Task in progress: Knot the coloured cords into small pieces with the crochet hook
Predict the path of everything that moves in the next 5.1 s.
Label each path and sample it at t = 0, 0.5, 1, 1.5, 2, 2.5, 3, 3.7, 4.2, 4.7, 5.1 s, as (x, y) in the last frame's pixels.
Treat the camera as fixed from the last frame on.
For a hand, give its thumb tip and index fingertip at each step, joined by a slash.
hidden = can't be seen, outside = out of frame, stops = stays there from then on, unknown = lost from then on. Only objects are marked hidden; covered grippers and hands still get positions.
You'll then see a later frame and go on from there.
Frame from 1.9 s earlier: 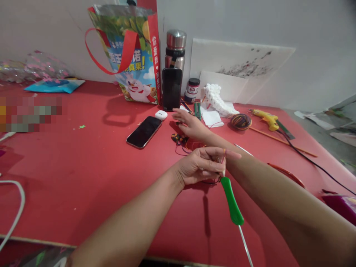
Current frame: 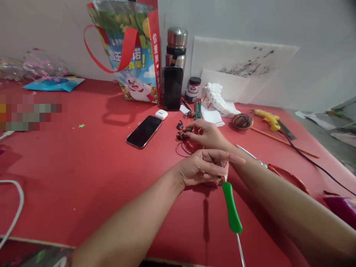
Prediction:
green-handled crochet hook: (232, 208) (232, 207) (231, 207) (231, 207) (231, 213) (232, 167) (255, 173) (259, 171) (259, 172) (260, 174) (264, 170)
small purple knotted cord piece: (221, 181) (221, 181) (220, 181) (220, 180) (223, 183) (216, 157) (228, 158) (230, 155) stops
loose multicoloured cord: (186, 149) (186, 149) (186, 149) (184, 144) (204, 132) (252, 139) (300, 145) (280, 150) (290, 152) (290, 153) (303, 155)
small multicoloured knotted piece: (181, 136) (170, 130) stops
small multicoloured knotted piece: (185, 138) (181, 137) (184, 128) stops
left hand: (231, 175)/(246, 163) (231, 175)/(230, 170) (231, 174)/(244, 163) (231, 174)/(245, 163) (235, 180)/(249, 170) (223, 152)/(223, 137) (243, 159)/(231, 138) (232, 158)/(229, 145) (234, 158)/(230, 143) (242, 161)/(229, 141) (240, 159)/(227, 138)
right hand: (186, 134)/(183, 131) (184, 132)/(182, 130) (183, 129)/(179, 128) (186, 133)/(181, 124) (206, 140)/(197, 137) (233, 157)/(234, 132) (237, 166)/(234, 161) (246, 163)/(239, 156) (242, 164)/(239, 158) (244, 163)/(240, 159) (248, 162)/(240, 156)

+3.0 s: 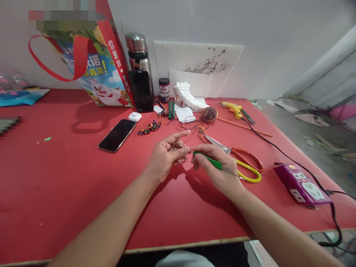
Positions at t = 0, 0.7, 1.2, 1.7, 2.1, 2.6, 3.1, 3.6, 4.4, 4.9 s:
green-handled crochet hook: (208, 159) (210, 157) (210, 158) (211, 159) (214, 156) (214, 162) (214, 158) (215, 155) stops
loose multicoloured cord: (197, 131) (190, 137) (194, 137) (194, 139) (199, 139) (201, 140) (204, 141) stops
right hand: (194, 156)/(192, 152) (199, 152)/(195, 147) (197, 153)/(195, 148) (199, 152)/(195, 149) (201, 151)/(197, 147) (202, 154)/(194, 151) (203, 149)/(196, 148) (203, 149)/(197, 145) (204, 148)/(196, 143) (205, 146)/(200, 142)

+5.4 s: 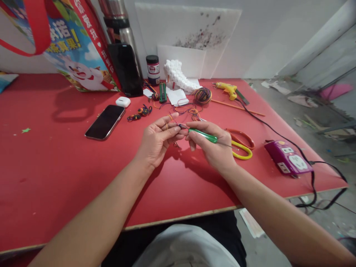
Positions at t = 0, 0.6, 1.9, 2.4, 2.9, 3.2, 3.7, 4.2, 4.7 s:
green-handled crochet hook: (204, 135) (204, 140) (205, 138) (203, 139) (197, 146) (200, 140) (201, 137) stops
right hand: (188, 133)/(187, 126) (190, 136)/(184, 130) (194, 130)/(188, 129) (191, 132)/(185, 130) (186, 139)/(178, 132) (188, 136)/(182, 131) (192, 133)/(186, 129) stops

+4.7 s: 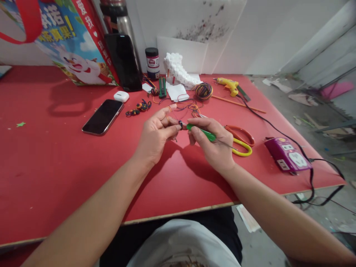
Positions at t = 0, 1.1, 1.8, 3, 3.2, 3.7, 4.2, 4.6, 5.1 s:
left hand: (184, 127)/(177, 105) (187, 129)/(184, 109) (188, 124)/(179, 108) (189, 126)/(182, 106) (189, 127)/(181, 106) (184, 127)/(181, 108) (186, 125)/(181, 107) stops
right hand: (191, 128)/(187, 124) (201, 117)/(186, 123) (199, 119)/(187, 118) (199, 124)/(190, 118) (198, 125)/(189, 122) (196, 129)/(185, 125) (199, 126)/(188, 119) (200, 124)/(190, 119) (198, 123)/(192, 118)

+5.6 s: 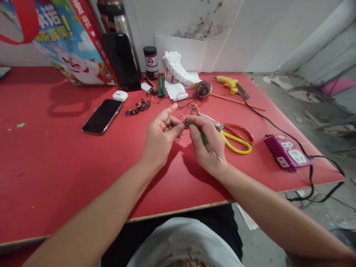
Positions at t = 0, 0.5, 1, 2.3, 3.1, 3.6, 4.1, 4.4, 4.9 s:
green-handled crochet hook: (199, 134) (199, 135) (203, 131) (217, 125) (209, 124) (204, 129) (197, 135) (198, 135) (214, 128)
small purple knotted cord piece: (185, 123) (186, 124) (184, 122) (182, 129) (179, 117) (179, 119) (182, 120) (180, 121) (179, 127)
left hand: (192, 125)/(182, 107) (193, 126)/(184, 108) (187, 125)/(181, 106) (187, 131)/(189, 111) (187, 124)/(184, 105) (189, 122)/(182, 104) (188, 123)/(185, 104) (186, 123)/(186, 109) (183, 129)/(190, 112)
right hand: (191, 128)/(184, 121) (191, 128)/(185, 121) (195, 128)/(189, 120) (211, 118)/(204, 124) (204, 115)/(198, 118) (197, 121)/(191, 120) (189, 132)/(182, 119) (190, 134)/(182, 120) (212, 111)/(196, 125)

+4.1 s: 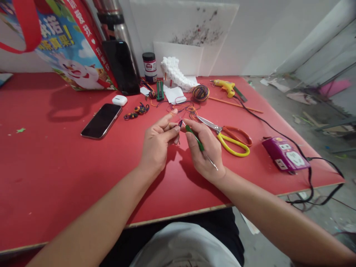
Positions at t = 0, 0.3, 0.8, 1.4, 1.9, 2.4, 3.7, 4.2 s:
green-handled crochet hook: (195, 139) (197, 140) (211, 132) (219, 133) (219, 133) (219, 133) (212, 138) (206, 142)
small purple knotted cord piece: (180, 124) (179, 125) (178, 131) (184, 140) (183, 138) (183, 137) (182, 127) (181, 127)
left hand: (186, 128)/(183, 108) (184, 127)/(185, 114) (182, 133)/(189, 116) (185, 144)/(197, 125) (185, 142)/(191, 123) (185, 140)/(191, 123) (186, 129)/(185, 118) (186, 127)/(185, 119)
right hand: (187, 136)/(181, 123) (188, 138)/(180, 124) (209, 116)/(194, 130) (213, 117)/(202, 134) (211, 118)/(200, 133) (212, 116)/(201, 134) (207, 126)/(189, 129) (193, 139)/(183, 131)

